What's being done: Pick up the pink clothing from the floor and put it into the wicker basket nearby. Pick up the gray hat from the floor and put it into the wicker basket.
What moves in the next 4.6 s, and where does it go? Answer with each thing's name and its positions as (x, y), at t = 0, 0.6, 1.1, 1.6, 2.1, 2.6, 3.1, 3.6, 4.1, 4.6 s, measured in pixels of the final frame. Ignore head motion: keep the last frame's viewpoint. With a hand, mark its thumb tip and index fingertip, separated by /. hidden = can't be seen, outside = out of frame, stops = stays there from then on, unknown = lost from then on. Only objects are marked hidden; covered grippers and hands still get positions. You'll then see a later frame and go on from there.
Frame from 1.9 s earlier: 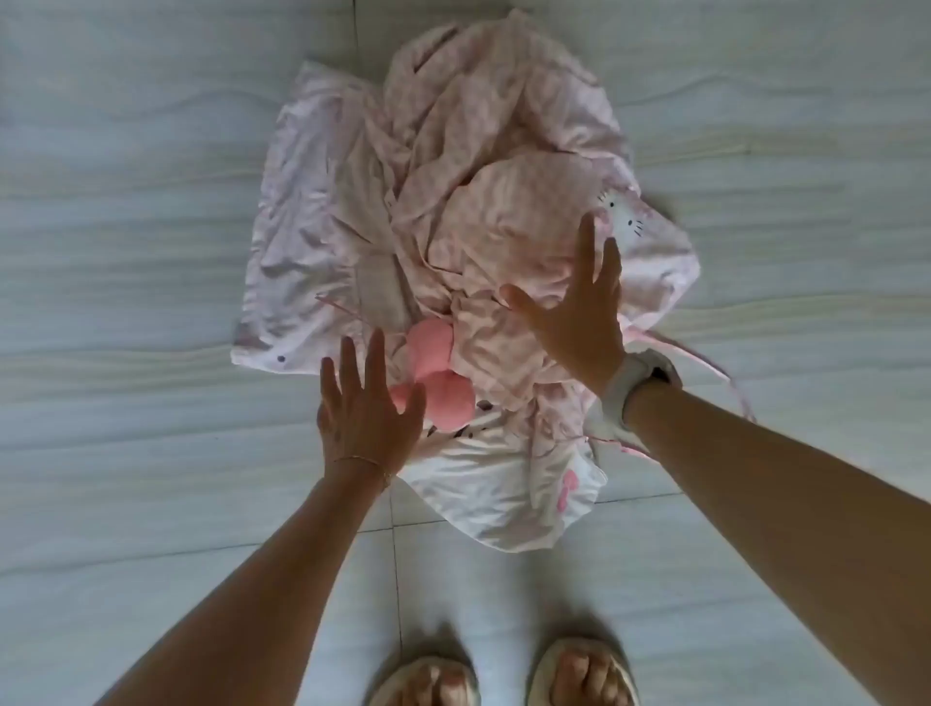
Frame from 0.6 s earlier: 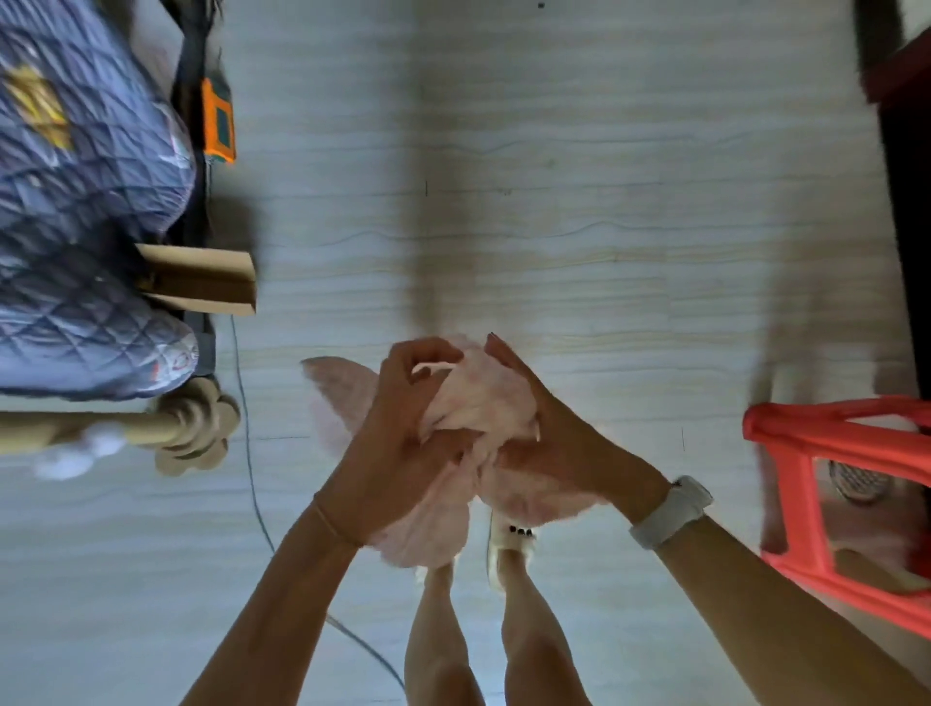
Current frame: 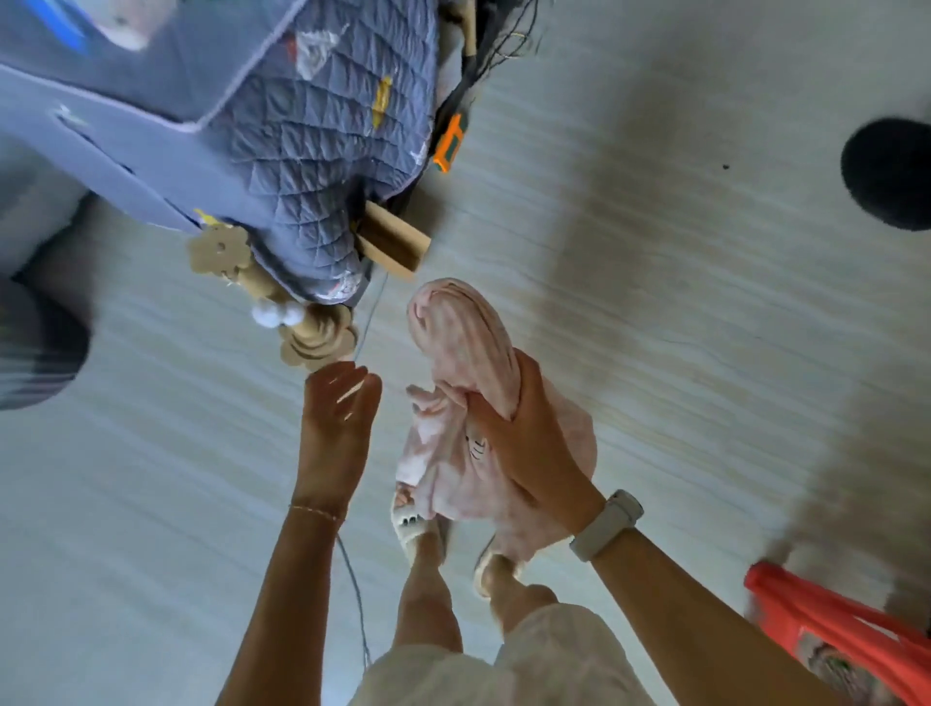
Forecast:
pink clothing: (480, 415) (56, 465) outside outside outside outside stops
left hand: (388, 370)/(374, 354) outside outside outside outside outside outside outside outside outside
right hand: (466, 386)/(491, 344) outside outside outside outside outside outside outside outside outside

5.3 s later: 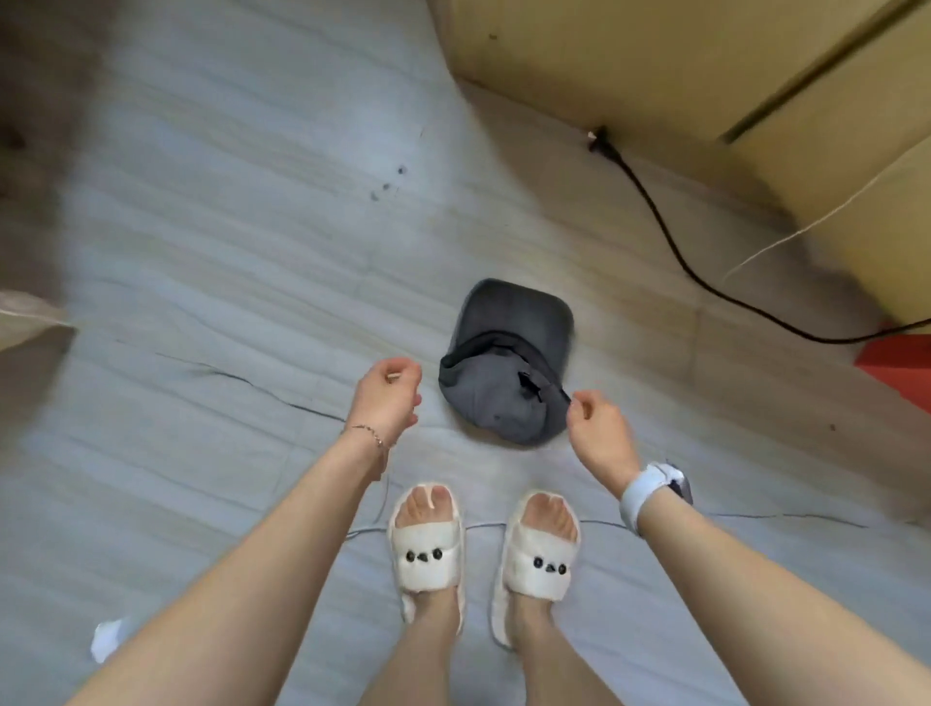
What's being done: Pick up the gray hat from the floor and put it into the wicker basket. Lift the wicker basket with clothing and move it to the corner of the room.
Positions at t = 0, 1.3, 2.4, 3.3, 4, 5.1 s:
gray baseball cap: (506, 361) hidden hidden hidden outside outside

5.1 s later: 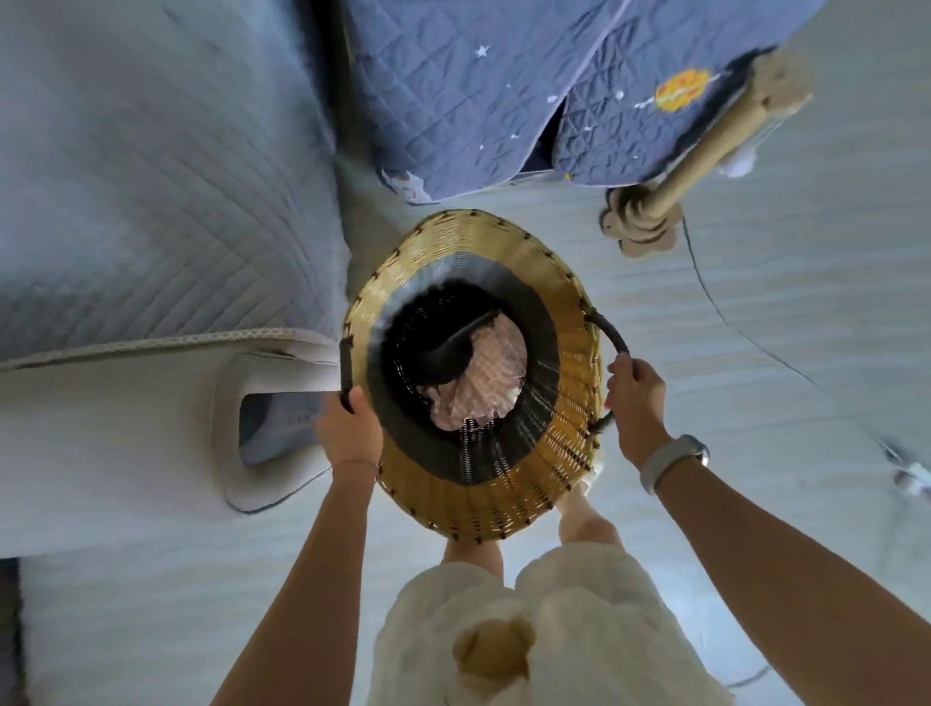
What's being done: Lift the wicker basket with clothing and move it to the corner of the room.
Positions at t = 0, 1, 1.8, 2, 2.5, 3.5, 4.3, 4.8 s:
yellow and gray wicker basket: (473, 376) outside outside outside outside outside outside outside
left hand: (355, 385)/(361, 401) outside outside outside outside outside outside outside
right hand: (623, 358)/(611, 375) outside outside outside outside outside outside outside

